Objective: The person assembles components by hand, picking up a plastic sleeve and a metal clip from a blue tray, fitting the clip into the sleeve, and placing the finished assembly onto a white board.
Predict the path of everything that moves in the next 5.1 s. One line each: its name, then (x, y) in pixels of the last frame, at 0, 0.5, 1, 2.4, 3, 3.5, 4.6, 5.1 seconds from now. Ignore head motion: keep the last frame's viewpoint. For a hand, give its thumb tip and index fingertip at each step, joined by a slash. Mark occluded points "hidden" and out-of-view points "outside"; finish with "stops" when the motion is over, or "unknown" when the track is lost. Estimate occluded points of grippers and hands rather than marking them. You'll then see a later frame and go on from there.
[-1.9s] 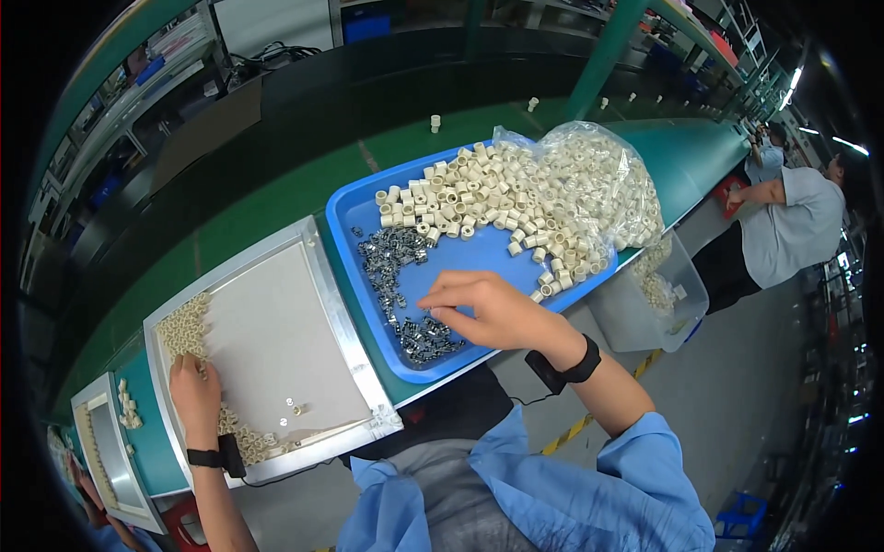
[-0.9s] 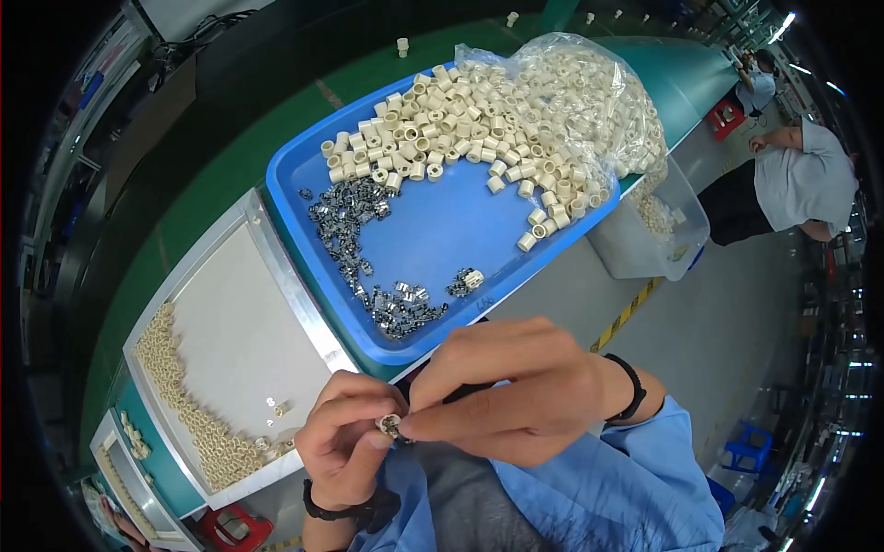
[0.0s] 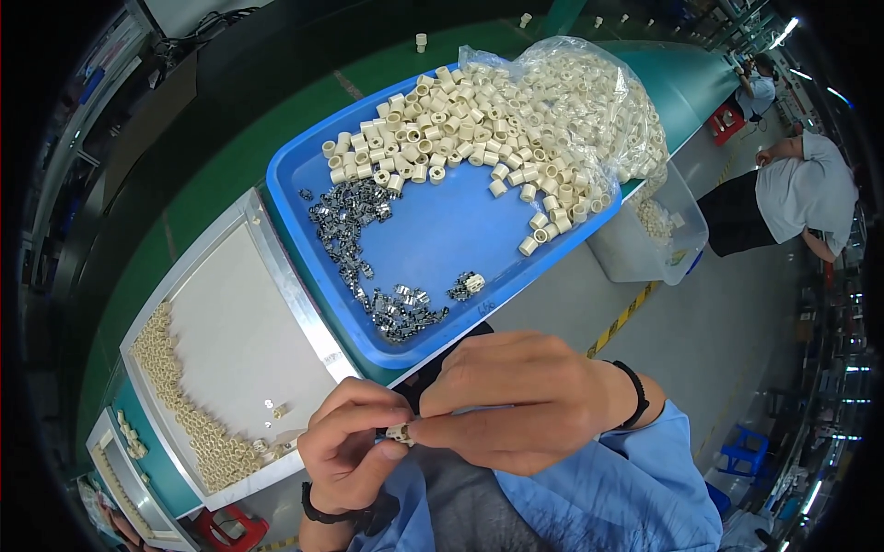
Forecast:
cream plastic socket core: (396, 435) (402, 438) (399, 437) (389, 363) (410, 377) (403, 368) (387, 54) (413, 44)
small metal clip: (406, 436) (414, 440) (411, 439) (396, 361) (419, 373) hidden hidden hidden
cream plastic sleeve: hidden hidden hidden (456, 222) (429, 374) (413, 369) (390, 46) (415, 36)
left hand: (403, 449)/(401, 411) (412, 448)/(410, 417) (413, 449)/(406, 413) (399, 378)/(390, 349) (413, 392)/(408, 357) (416, 379)/(412, 343) (385, 66)/(380, 61) (391, 41)/(379, 28)
right hand: (448, 425)/(423, 428) (456, 438)/(435, 434) (448, 435)/(426, 430) (470, 230)/(462, 220) (450, 376)/(420, 360) (426, 379)/(401, 359) (486, 248)/(474, 201) (469, 267)/(450, 236)

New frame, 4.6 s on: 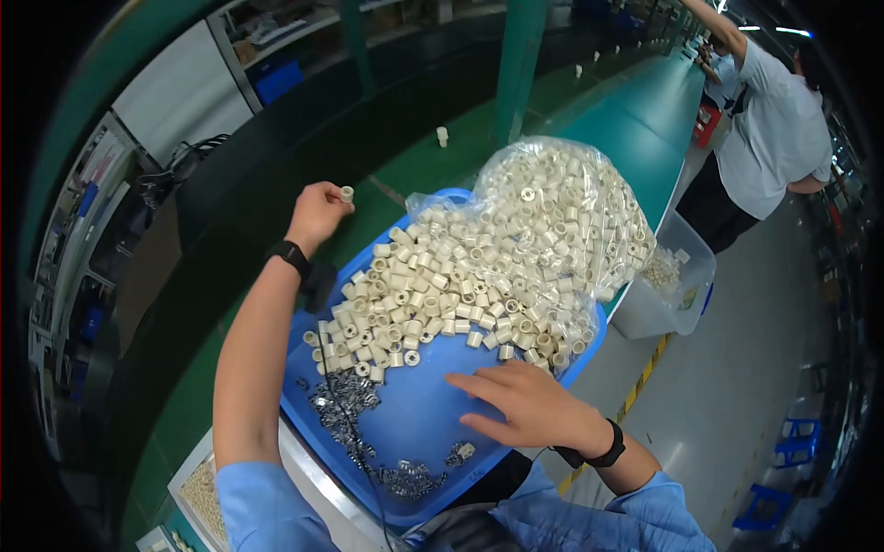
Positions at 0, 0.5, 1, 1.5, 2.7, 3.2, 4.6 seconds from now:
cream plastic socket core: (347, 201) (420, 199) stops
cream plastic sleeve: (347, 193) (421, 190) stops
cream plastic socket core: hidden hidden hidden hidden hidden (294, 541) outside
small metal clip: hidden hidden hidden (386, 422) (416, 461) (396, 532) outside
left hand: (350, 208)/(345, 202) (339, 205)/(326, 184) (216, 535)/(213, 525) (313, 548)/(312, 541) (227, 503)/(219, 502) (293, 544)/(279, 536) outside
right hand: (471, 418)/(453, 377) (460, 432)/(438, 409) (384, 383)/(379, 370) (393, 426)/(394, 421) (433, 462)/(420, 459) (417, 523)/(400, 525) outside

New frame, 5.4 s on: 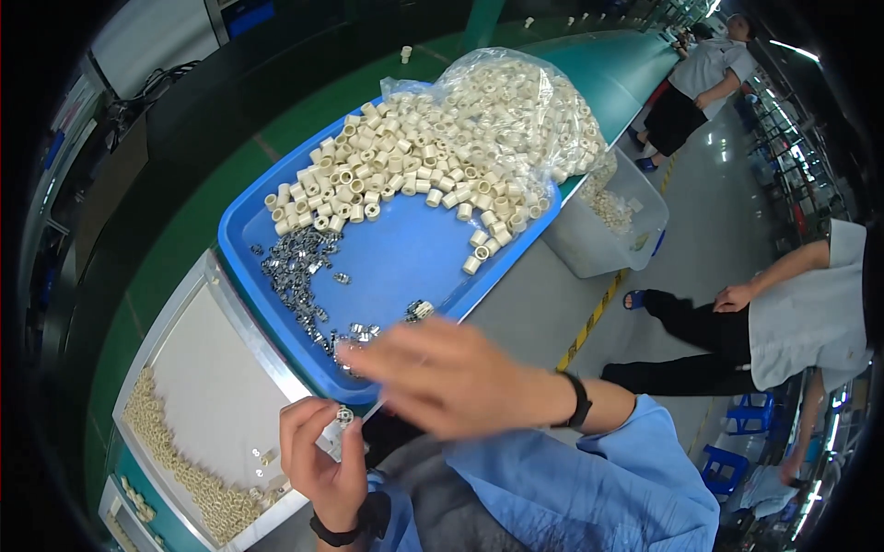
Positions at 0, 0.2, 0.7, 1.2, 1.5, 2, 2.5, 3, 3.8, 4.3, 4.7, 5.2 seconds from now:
cream plastic socket core: (344, 415) (348, 406) (349, 402) (351, 424) (362, 432) (359, 443) (339, 376) (298, 108) (344, 84) stops
small metal clip: (345, 414) (349, 404) (358, 396) (372, 408) (382, 417) hidden hidden hidden hidden hidden hidden hidden
cream plastic sleeve: hidden (438, 197) (430, 173) (408, 355) (378, 410) (367, 435) (352, 366) (298, 100) (343, 75) stops
left hand: (354, 422)/(337, 408) (352, 415)/(338, 400) (358, 406)/(345, 393) (370, 420)/(355, 406) (377, 425)/(360, 413) (377, 435)/(362, 424) (370, 370)/(354, 353) (296, 131)/(291, 129) (316, 101)/(306, 91) (152, 412)/(149, 401) (176, 434)/(172, 435) (172, 440)/(164, 437)
right hand: (397, 381)/(368, 359) (456, 215)/(437, 201) (452, 195)/(447, 188) (411, 338)/(400, 342) (389, 402)/(374, 383) (400, 433)/(376, 429) (382, 368)/(348, 343) (442, 254)/(428, 187) (430, 269)/(409, 237) (366, 279)/(354, 270) (376, 279)/(360, 274) (356, 315)/(345, 309)

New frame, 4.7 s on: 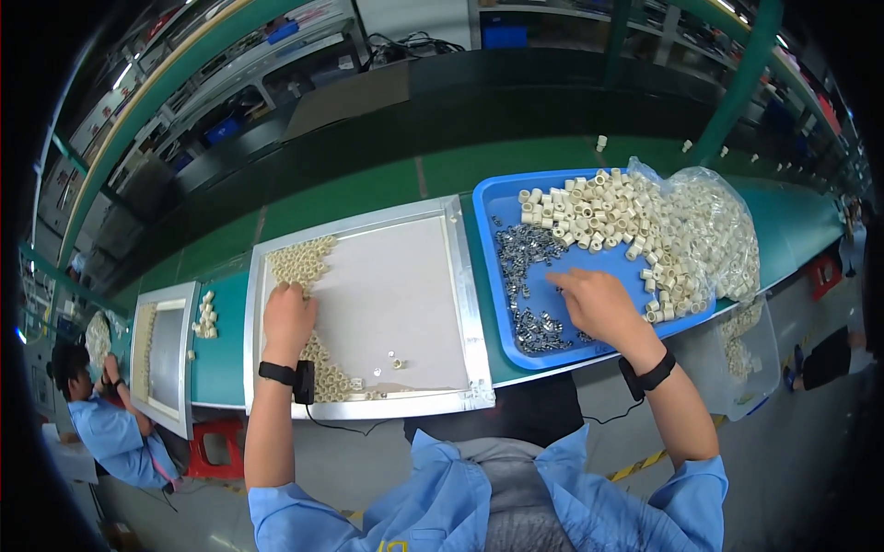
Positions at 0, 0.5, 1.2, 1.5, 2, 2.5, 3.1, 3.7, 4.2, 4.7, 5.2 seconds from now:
cream plastic socket core: hidden (298, 296) (505, 373) (512, 371) (516, 373) (522, 380) (510, 359) (546, 344) (544, 350) (551, 357) (548, 329)
small metal clip: hidden (552, 302) (534, 364) (537, 366) (520, 376) (513, 370) (506, 364) (554, 345) (551, 351) hidden hidden
cream plastic sleeve: hidden hidden hidden hidden hidden hidden (626, 257) (567, 335) (568, 340) (563, 355) (561, 325)
left hand: (306, 299)/(300, 297) (306, 298)/(301, 291) (499, 384)/(501, 355) (504, 388)/(513, 358) (511, 392)/(517, 360) (517, 400)/(523, 370) (501, 373)/(505, 351) (539, 353)/(551, 330) (539, 361)/(551, 336) (541, 367)/(554, 345) (545, 340)/(552, 318)
right hand: (570, 291)/(561, 281) (558, 300)/(551, 293) (552, 369)/(551, 359) (548, 369)/(559, 362) (536, 376)/(559, 369) (533, 382)/(557, 378) (639, 259)/(634, 251) (585, 343)/(581, 332) (574, 358)/(562, 333) (572, 367)/(559, 342) (563, 345)/(559, 318)

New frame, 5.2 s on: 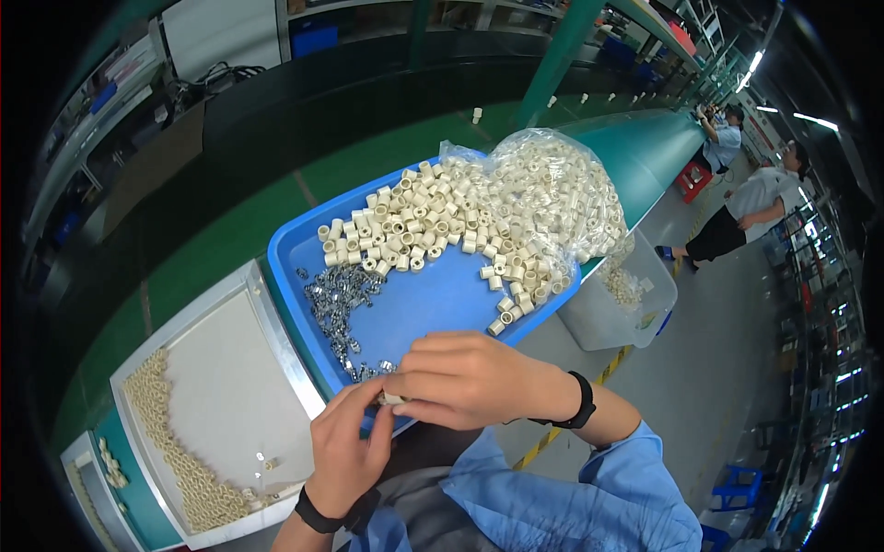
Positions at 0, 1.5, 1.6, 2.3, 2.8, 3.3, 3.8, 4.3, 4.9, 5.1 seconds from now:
cream plastic socket core: (385, 399) (402, 148) stops
cream plastic sleeve: (395, 396) (404, 140) stops
cream plastic socket core: hidden hidden hidden (163, 385) (313, 482) (391, 496) (401, 489) (375, 449) (398, 432) (410, 423)
small metal clip: hidden hidden (454, 350) (428, 352) (397, 454) (405, 494) (409, 488) (374, 449) (400, 431) (418, 420)
cream plastic sleeve: hidden hidden hidden hidden hidden hidden hidden hidden (480, 343) (448, 383)
left hand: (390, 405)/(386, 382) (202, 252)/(209, 239) (157, 360)/(158, 351) (171, 384)/(163, 375) (313, 483)/(305, 472) (394, 498)/(375, 483) (402, 494)/(393, 484) (372, 459)/(364, 443) (398, 443)/(388, 424) (413, 434)/(403, 412)
right hand: (407, 414)/(389, 390) (456, 362)/(451, 352) (457, 355)/(450, 347) (441, 356)/(425, 346) (403, 444)/(399, 436) (406, 501)/(413, 479) (412, 494)/(419, 472) (472, 361)/(459, 345) (486, 352)/(481, 346) (461, 391)/(457, 376)

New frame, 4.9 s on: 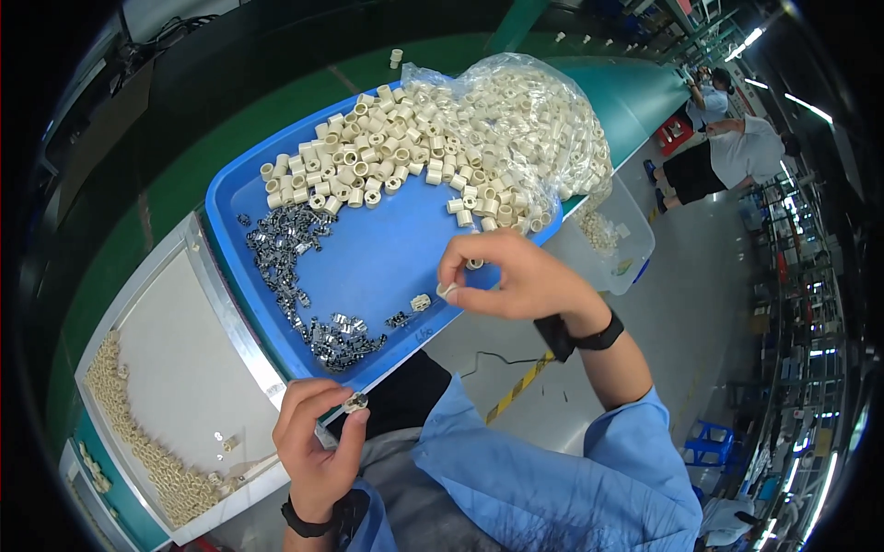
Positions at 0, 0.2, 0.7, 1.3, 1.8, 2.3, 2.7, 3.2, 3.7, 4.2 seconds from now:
cream plastic socket core: (355, 403) (368, 393) (368, 402) (366, 375) (312, 96) (329, 86) (339, 81) stops
small metal clip: (359, 399) (377, 387) (377, 396) hidden hidden hidden hidden hidden hidden hidden
cream plastic sleeve: (447, 290) (409, 344) (390, 399) (380, 372) (319, 78) (329, 76) (339, 71) stops
small metal clip: hidden hidden hidden hidden hidden hidden (397, 329) (405, 302) (388, 294) (348, 320)
left hand: (359, 412)/(345, 392) (374, 402)/(359, 379) (366, 409)/(358, 392) (367, 385)/(357, 361) (302, 128)/(298, 121) (318, 102)/(319, 98) (305, 96)/(301, 81) (84, 376)/(84, 357) (128, 391)/(121, 378) (114, 373)/(110, 364)
right hand: (455, 300)/(449, 293) (426, 351)/(420, 333) (402, 413)/(397, 382) (373, 391)/(374, 365) (433, 277)/(426, 232) (388, 304)/(383, 286) (415, 334)/(408, 326) (420, 298)/(413, 296) (398, 294)/(396, 289) (374, 330)/(359, 324)

